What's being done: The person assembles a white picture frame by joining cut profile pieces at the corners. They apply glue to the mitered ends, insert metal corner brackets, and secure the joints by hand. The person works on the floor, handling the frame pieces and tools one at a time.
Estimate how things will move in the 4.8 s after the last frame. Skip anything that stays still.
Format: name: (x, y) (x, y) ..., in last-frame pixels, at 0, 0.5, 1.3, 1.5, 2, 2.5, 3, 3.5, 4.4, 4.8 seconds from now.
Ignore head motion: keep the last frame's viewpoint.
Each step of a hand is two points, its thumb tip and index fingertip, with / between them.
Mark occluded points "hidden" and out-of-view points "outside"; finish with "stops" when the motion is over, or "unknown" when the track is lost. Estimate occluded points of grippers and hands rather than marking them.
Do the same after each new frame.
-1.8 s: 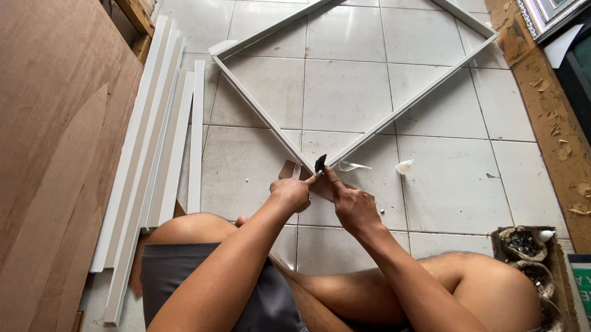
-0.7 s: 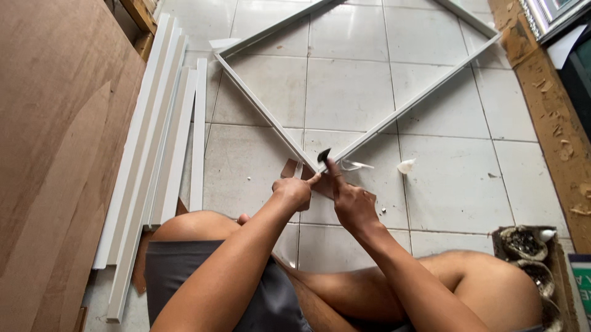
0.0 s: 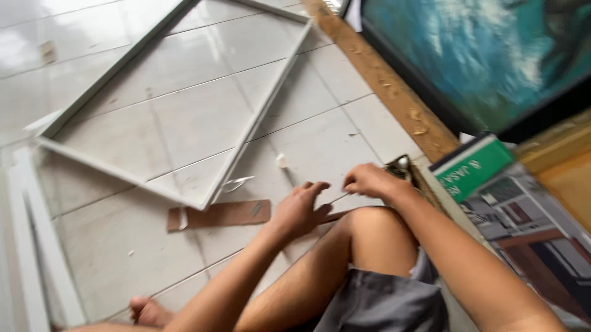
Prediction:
bunch of small metal fasteners: hidden hidden (424, 201) (392, 183) (348, 170) stops
small metal corner fastener: hidden hidden hidden hidden hidden (354, 174) (343, 171) (245, 185) (202, 202) (201, 202)
left hand: (327, 208)/(327, 186) (429, 231)/(421, 222) (436, 199)/(441, 184) (360, 175)/(363, 167) (337, 196)/(342, 180) (328, 203)/(332, 186) (303, 224)/(308, 211) (205, 232)/(198, 207) (197, 224)/(195, 200) (194, 224)/(194, 199)
right hand: (346, 191)/(342, 190) (429, 230)/(431, 231) (429, 210)/(430, 217) (391, 183)/(392, 185) (361, 169)/(357, 167) (355, 177)/(353, 171) (345, 172)/(342, 172) (247, 189)/(243, 183) (206, 202)/(202, 196) (206, 199)/(202, 188)

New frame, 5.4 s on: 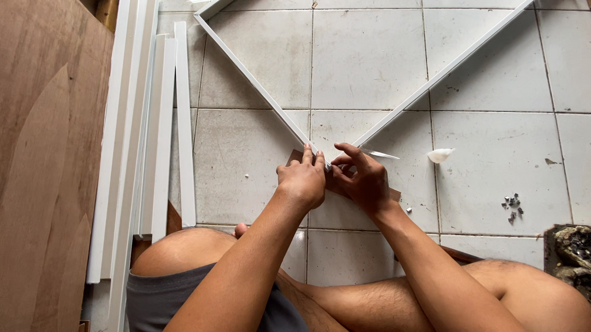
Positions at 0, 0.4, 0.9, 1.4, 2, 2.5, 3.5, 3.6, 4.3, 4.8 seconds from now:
hammer with wooden handle: (452, 253) (452, 253) (405, 219) (369, 175) (353, 167) (340, 167) (339, 161) (341, 162) (349, 218) (349, 218)
assembled white picture frame: (364, 33) (368, 33) (376, 28) (384, 22) (384, 21) (383, 24) (383, 20) (383, 19) (375, 7) (381, 1)
left hand: (313, 184)/(319, 155) (316, 193)/(319, 155) (313, 190)/(318, 153) (306, 185)/(321, 151) (304, 182)/(321, 152) (303, 180)/(321, 153) (304, 180)/(321, 150) (304, 183)/(322, 152) (303, 140)/(284, 121) (259, 45)/(264, 53)
right hand: (335, 166)/(335, 146) (358, 166)/(365, 164) (388, 227)/(398, 220) (361, 184)/(365, 172) (354, 186)/(350, 153) (348, 191)/(336, 156) (352, 188)/(337, 153) (353, 189)/(341, 157) (305, 157)/(308, 138) (371, 152)/(366, 140)

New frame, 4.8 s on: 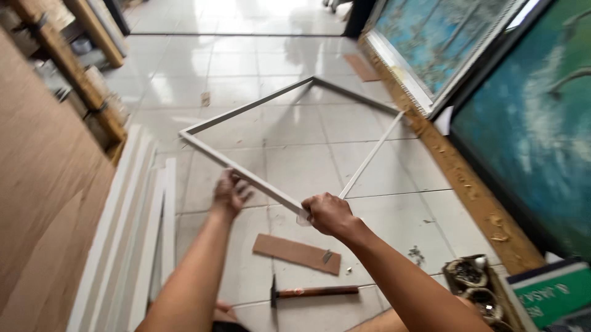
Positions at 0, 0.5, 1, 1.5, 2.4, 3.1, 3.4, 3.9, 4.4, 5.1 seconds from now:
assembled white picture frame: (300, 143) (354, 128) (500, 96) (553, 119) (428, 152) stops
long white frame profile: (106, 221) (106, 221) (106, 221) (106, 221) (106, 221) (106, 221) (106, 221) (126, 239) (192, 176) (246, 178)
left hand: (234, 167)/(237, 172) (333, 151)/(324, 146) (533, 175)/(535, 152) (547, 235)/(542, 204) (429, 233)/(417, 211) (143, 314)/(119, 300) (138, 315)/(121, 307) (129, 325)/outside (220, 189)/(220, 199) (291, 247)/(292, 235)
right hand: (310, 219)/(306, 214) (422, 218)/(415, 209) (519, 190)/(536, 180) (584, 220)/(586, 220) (516, 219)/(522, 209) (163, 298)/(151, 289) (161, 287)/(171, 286) (156, 267)/(153, 266) (250, 209)/(249, 219) (311, 243)/(311, 235)

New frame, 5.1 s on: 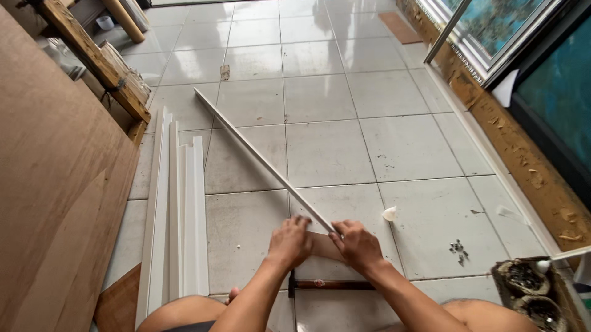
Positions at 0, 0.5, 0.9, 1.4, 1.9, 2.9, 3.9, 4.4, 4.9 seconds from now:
flat brown wooden board: (323, 246) (328, 268) stops
short white frame profile: (200, 212) (200, 212) (200, 212) (200, 212) (200, 212) (200, 212) (200, 212) (200, 212) (207, 198)
long white frame profile: (174, 217) (174, 217) (174, 217) (174, 217) (174, 217) (174, 217) (183, 222) (174, 239) (170, 232)
left hand: (308, 236)/(311, 223) (323, 238)/(330, 221) (326, 246)/(331, 218) (326, 229)/(326, 217) (336, 223)/(332, 225) (310, 218)/(306, 220) (186, 299)/(176, 292) (220, 322)/(220, 302) unknown
right hand: (331, 233)/(331, 224) (329, 247)/(328, 228) (347, 236)/(333, 221) (334, 230)/(323, 218) (336, 229)/(330, 220) (331, 231)/(333, 225) (190, 293)/(176, 270) (214, 275)/(208, 264) (231, 260)/(218, 253)

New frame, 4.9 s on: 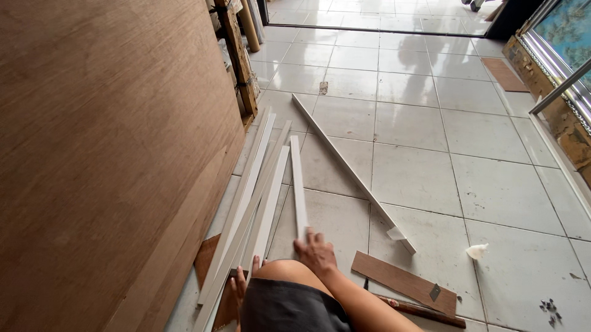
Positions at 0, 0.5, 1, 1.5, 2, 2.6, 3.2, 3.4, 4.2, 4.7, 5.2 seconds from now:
short white frame profile: (299, 192) (361, 174) (386, 199) (391, 171) (415, 181) (453, 202) (445, 204) (445, 205) (441, 199) (441, 201) (447, 199)
long white frame profile: (264, 206) (277, 187) stops
right hand: (309, 253)/(299, 242) (379, 213)/(370, 221) (481, 242)/(482, 223) (464, 219)/(485, 225) (429, 226)/(420, 233) (442, 246)/(443, 256) (431, 268)/(436, 261) (433, 265)/(435, 259) (435, 260)/(439, 257) (442, 250)/(449, 252) (435, 250)/(439, 256)

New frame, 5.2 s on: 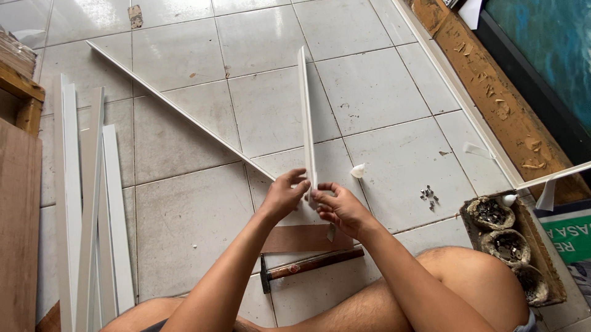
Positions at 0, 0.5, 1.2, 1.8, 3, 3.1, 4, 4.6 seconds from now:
long white frame profile: (192, 120) (192, 122) (191, 129) (192, 131) (197, 138) (196, 138) (205, 142) (205, 141)
short white frame profile: (307, 127) (349, 126) (352, 129) (352, 128) (347, 130) stops
left hand: (311, 182)/(306, 171) (291, 202)/(294, 193) (297, 203)/(299, 190) (295, 206)/(295, 194) (300, 203)/(297, 194) (300, 204)/(298, 195) (307, 215)/(295, 197) (309, 212)/(294, 198)
right hand: (310, 192)/(318, 191) (321, 183)/(332, 175) (313, 180)/(308, 182) (308, 184)/(304, 188) (307, 184)/(304, 189) (307, 184)/(303, 189) (311, 189)/(300, 189) (310, 190)/(300, 187)

